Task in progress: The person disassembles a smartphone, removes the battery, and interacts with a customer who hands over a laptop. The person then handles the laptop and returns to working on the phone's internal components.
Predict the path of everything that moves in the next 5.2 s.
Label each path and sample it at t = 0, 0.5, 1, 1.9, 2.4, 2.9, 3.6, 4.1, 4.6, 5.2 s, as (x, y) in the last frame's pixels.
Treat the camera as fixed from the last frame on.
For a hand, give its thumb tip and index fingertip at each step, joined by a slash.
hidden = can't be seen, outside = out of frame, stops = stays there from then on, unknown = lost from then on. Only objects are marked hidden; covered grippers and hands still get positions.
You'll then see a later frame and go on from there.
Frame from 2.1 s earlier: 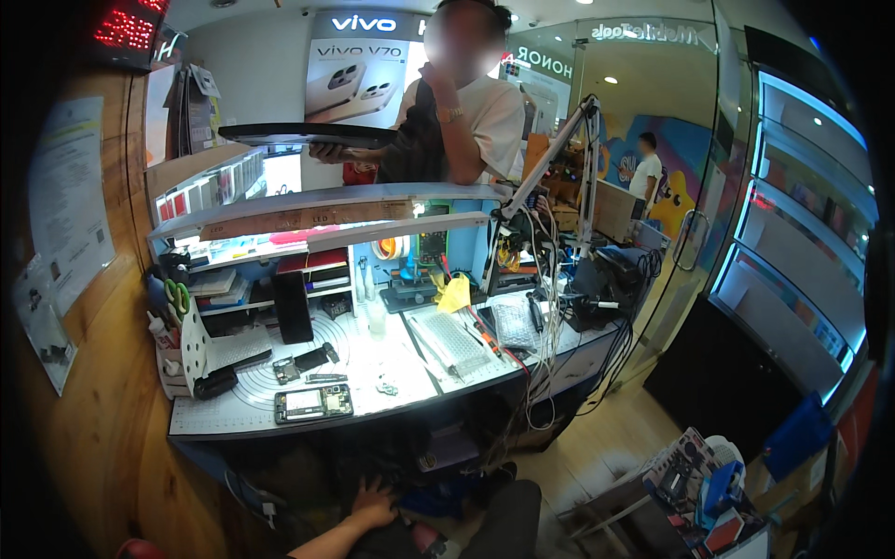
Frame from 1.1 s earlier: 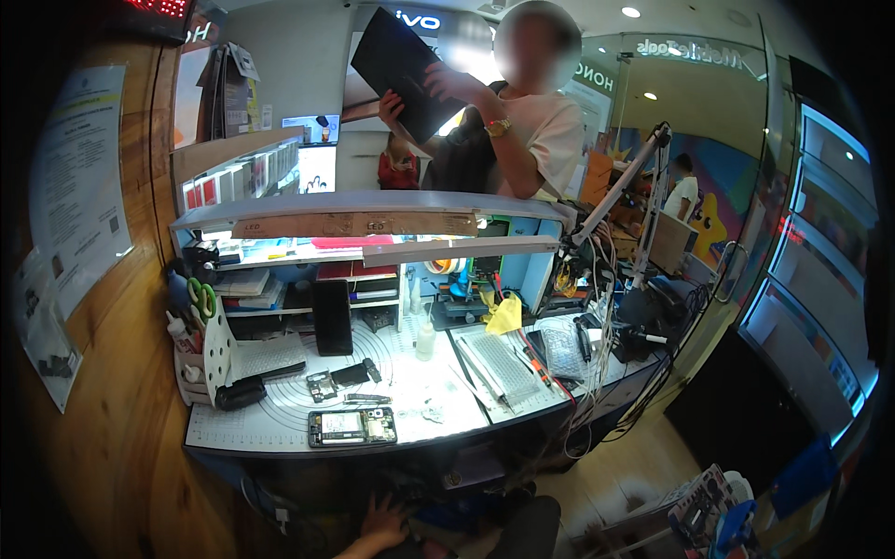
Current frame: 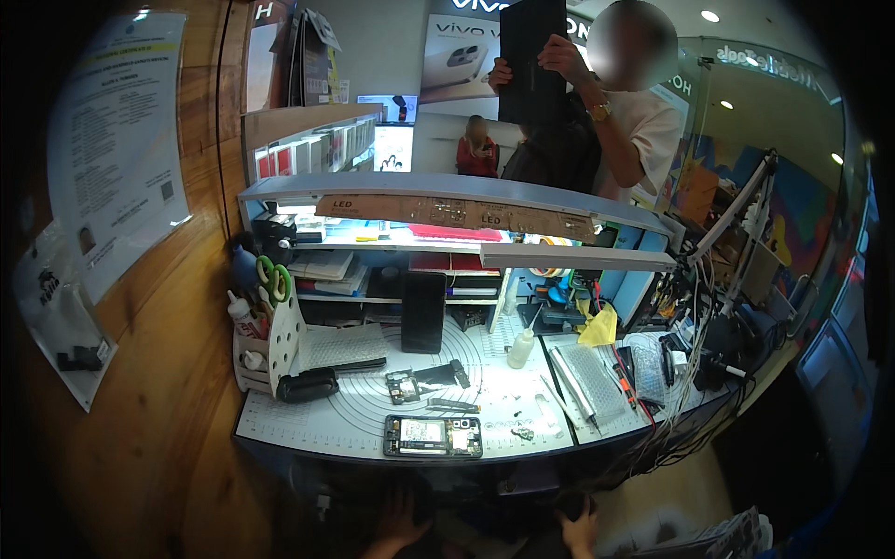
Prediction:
left hand: (433, 523)/(407, 490) (427, 520)/(400, 482) (427, 516)/(402, 479) (409, 306)/(423, 294) (406, 336)/(417, 321) (408, 341)/(417, 328) (389, 332)/(397, 320) (386, 330)/(393, 319) (413, 357)/(418, 343) (428, 425)/(431, 402)
right hand: (556, 513)/(587, 496) (547, 514)/(584, 494) (549, 510)/(581, 492) (550, 558)/(555, 546) (576, 524)/(601, 507) (572, 543)/(590, 529) (616, 549)/(607, 544) outside (571, 550)/(601, 541) (573, 543)/(604, 534)

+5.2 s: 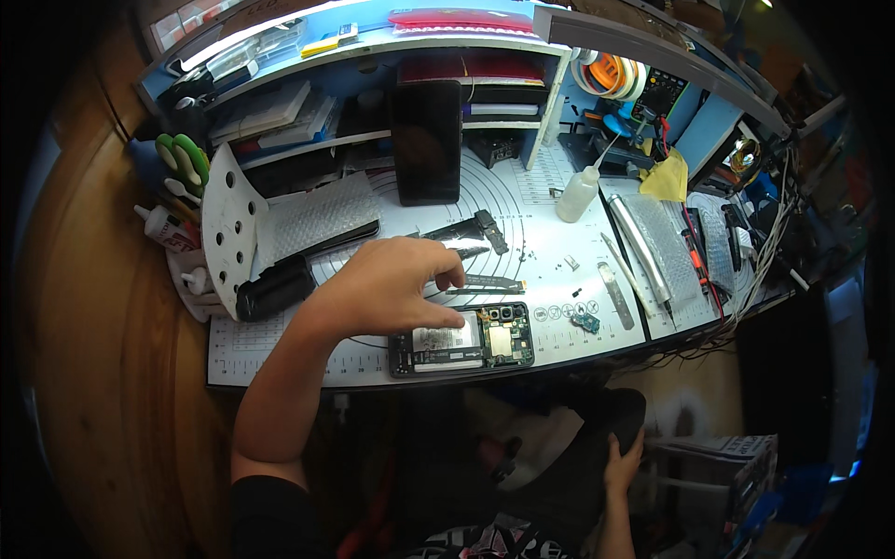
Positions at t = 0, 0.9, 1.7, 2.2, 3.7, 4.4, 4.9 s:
left hand: (452, 319)/(453, 281) (451, 371)/(483, 297) (445, 390)/(480, 301) (438, 403)/(491, 327) (441, 394)/(490, 335) (439, 404)/(482, 347) (438, 395)/(492, 329)
right hand: (612, 437)/(642, 427) (545, 393)/(558, 371) (503, 381)/(495, 363) (502, 396)/(503, 373) (506, 387)/(501, 370) (499, 399)/(495, 377) (497, 395)/(499, 352)

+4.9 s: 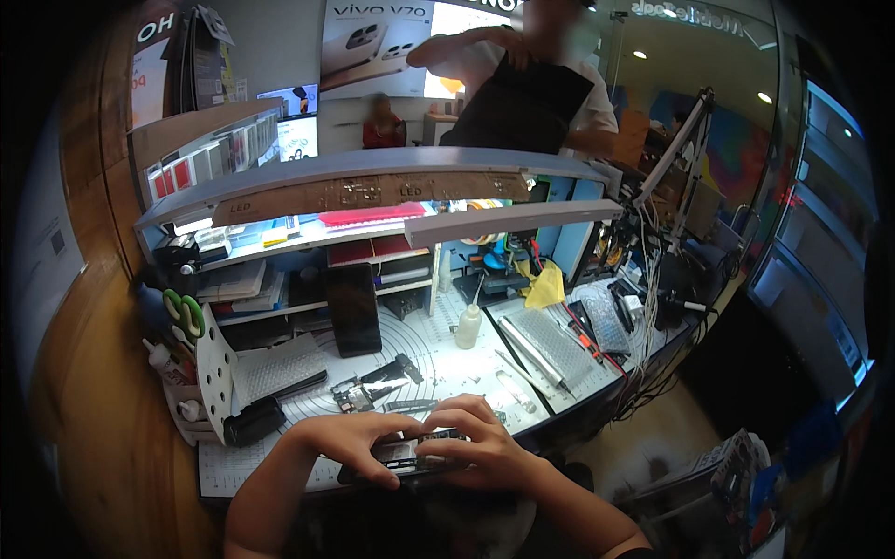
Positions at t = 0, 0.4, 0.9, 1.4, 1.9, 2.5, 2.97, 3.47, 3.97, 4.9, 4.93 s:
opened smartphone with exposed battery: (400, 453) (411, 405) (416, 391) (436, 403) (425, 448) (429, 473) (421, 536) (477, 537) (479, 523) (462, 514) (458, 515)
left hand: (392, 484)/(424, 436) (410, 436)/(417, 382) (437, 408)/(411, 368) (409, 410)/(404, 378) (415, 484)/(438, 406) (440, 514)/(437, 425) outside/(410, 492) (460, 523)/(469, 493) (475, 523)/(459, 481) (459, 516)/(446, 471) (455, 517)/(441, 472)
right hand: (436, 476)/(425, 442) (433, 462)/(440, 426) (419, 470)/(433, 424) (484, 451)/(465, 421) (508, 476)/(479, 452) (507, 486)/(528, 463) (505, 498)/(471, 474) (495, 491)/(474, 485) (480, 513)/(470, 481) (508, 413)/(511, 405) (507, 414)/(510, 405)

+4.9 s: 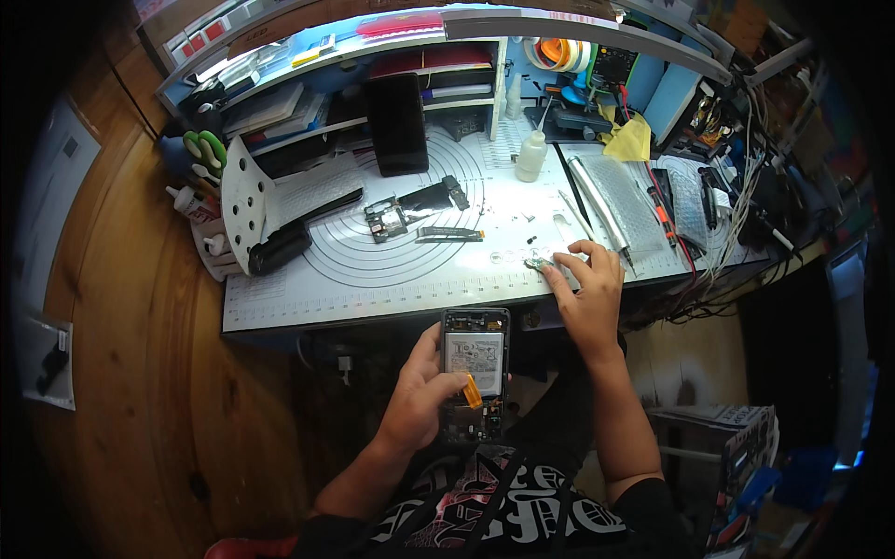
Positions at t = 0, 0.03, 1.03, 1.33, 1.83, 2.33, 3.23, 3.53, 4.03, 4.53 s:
opened smartphone with exposed battery: (473, 375) (469, 375) (462, 383) (463, 385) (464, 386) (467, 387) (467, 387) (467, 389) stops
small blue-green circuit board: (540, 264) (538, 264) (526, 303) (521, 303) (524, 304) (505, 325) (495, 327) (512, 325) (496, 334) (463, 363)
left hand: (466, 377)/(469, 320) (462, 378)/(464, 320) (452, 388)/(439, 316) (451, 390)/(440, 317) (453, 391)/(443, 318) (459, 393)/(446, 318) (463, 390)/(444, 319) (462, 391)/(445, 319) (463, 392)/(447, 322) (461, 399)/(445, 324)
right hand: (555, 270)/(561, 261) (554, 270)/(560, 261) (539, 310)/(550, 312) (540, 308)/(549, 309) (543, 306)/(543, 289) (519, 331)/(520, 306) (511, 335)/(508, 315) (525, 326)/(523, 299) (507, 346)/(502, 314) (489, 371)/(481, 354)

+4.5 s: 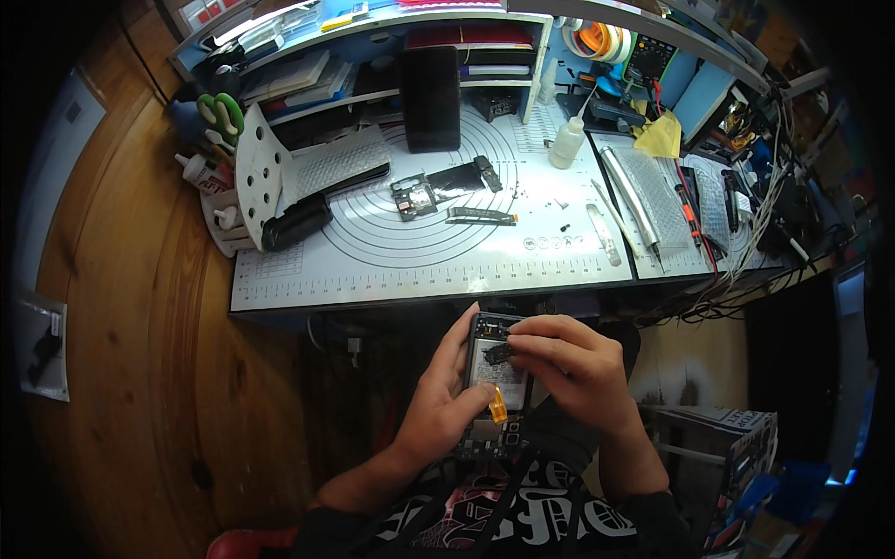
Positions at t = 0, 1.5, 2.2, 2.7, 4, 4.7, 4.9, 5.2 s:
opened smartphone with exposed battery: (494, 384) (497, 419) (499, 418) (499, 419) (503, 425) stops
small blue-green circuit board: (501, 352) (498, 374) (500, 374) (499, 374) (498, 383) (496, 387) stops
left hand: (492, 390)/(476, 310) (483, 389)/(487, 346) (485, 385)/(492, 347) (483, 380)/(496, 359) (493, 395)/(497, 373) (493, 398)/(497, 382) (494, 401)/(500, 383) (489, 410)/(498, 380)
right hand: (523, 361)/(518, 343) (517, 381)/(523, 369) (514, 382)/(513, 358) (512, 378)/(511, 363) (514, 387)/(513, 375) (514, 392)/(514, 380) stops

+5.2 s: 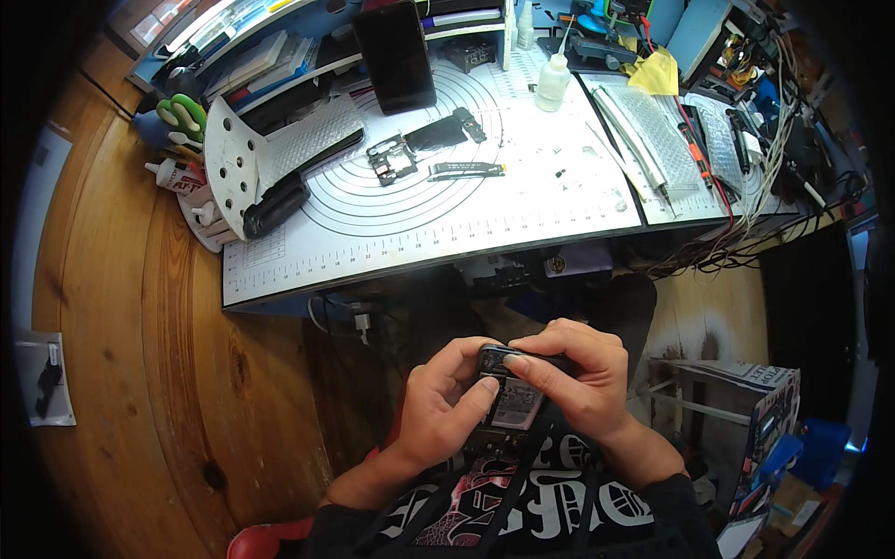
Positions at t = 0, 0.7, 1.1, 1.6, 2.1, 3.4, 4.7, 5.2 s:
opened smartphone with exposed battery: (508, 404) (507, 409) (508, 408) (511, 408) (511, 408) (507, 401) (491, 387) (490, 388)
small blue-green circuit board: (498, 362) (496, 365) (497, 366) (500, 363) (500, 363) (497, 353) (489, 335) (485, 337)
left hand: (491, 382)/(499, 347) (491, 381)/(498, 354) (495, 377)/(500, 360) (495, 378)/(503, 353) (494, 377)/(503, 356) (493, 364)/(500, 348) (479, 356)/(479, 302) (483, 361)/(484, 308)
right hand: (518, 365)/(516, 349) (517, 370)/(515, 355) (517, 372)/(517, 355) (521, 367)/(519, 351) (520, 370)/(520, 352) (517, 357)/(515, 345) (543, 266)/(524, 248) (527, 353)/(510, 340)

